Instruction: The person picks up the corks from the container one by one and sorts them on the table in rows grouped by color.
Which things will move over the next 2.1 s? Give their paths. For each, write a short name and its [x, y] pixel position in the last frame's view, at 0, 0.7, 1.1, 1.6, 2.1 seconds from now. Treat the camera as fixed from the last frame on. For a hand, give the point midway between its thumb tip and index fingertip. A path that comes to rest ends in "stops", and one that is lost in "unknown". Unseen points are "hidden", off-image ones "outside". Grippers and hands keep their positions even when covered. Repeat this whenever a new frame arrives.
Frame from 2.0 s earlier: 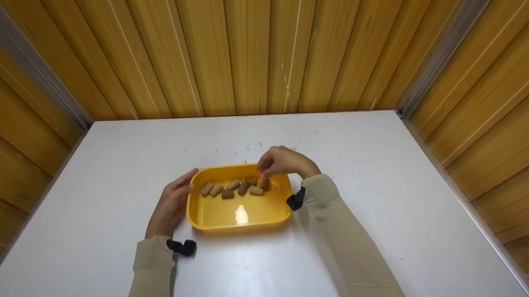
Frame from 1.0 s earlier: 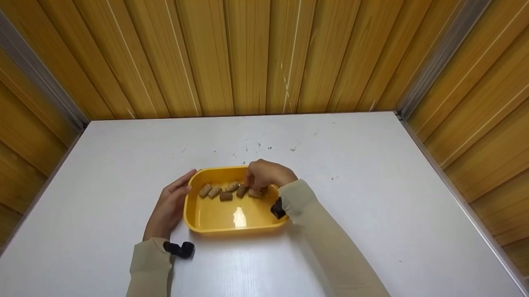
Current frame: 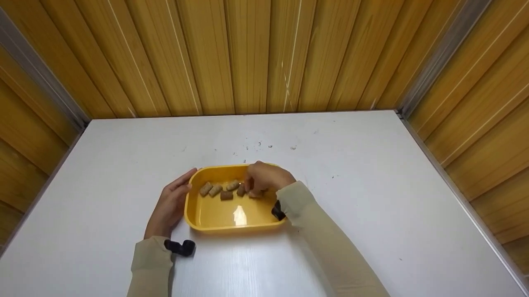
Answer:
light tan cork: [255, 194] [252, 192] [248, 184] [255, 171] [270, 156]
right hand: [257, 197] [252, 195] [250, 186] [257, 172] [274, 157]

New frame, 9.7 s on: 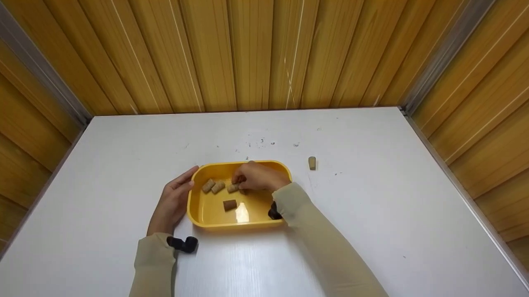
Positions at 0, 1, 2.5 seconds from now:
light tan cork: [234, 188] [235, 190] [256, 169]
right hand: [240, 190] [238, 195] [261, 168]

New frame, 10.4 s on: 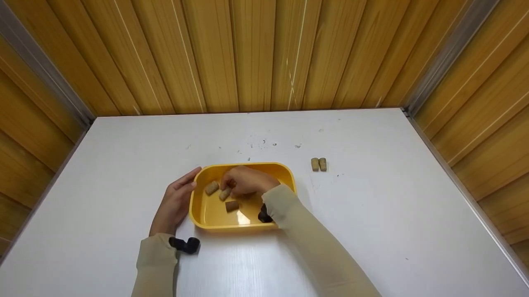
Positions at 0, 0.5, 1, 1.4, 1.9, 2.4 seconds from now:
light tan cork: [225, 194] [230, 196] [235, 191] [242, 181] [257, 171] [279, 158]
right hand: [232, 196] [234, 198] [238, 193] [245, 184] [263, 171] [284, 158]

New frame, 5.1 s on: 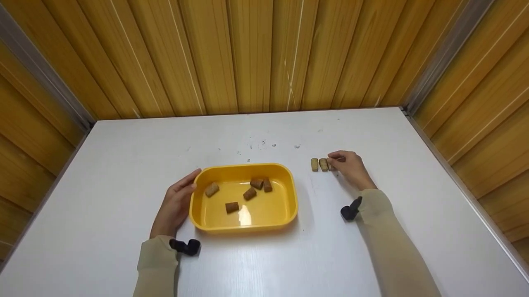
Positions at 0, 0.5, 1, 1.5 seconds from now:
right hand: [333, 160] [335, 160] [332, 153] [308, 152]

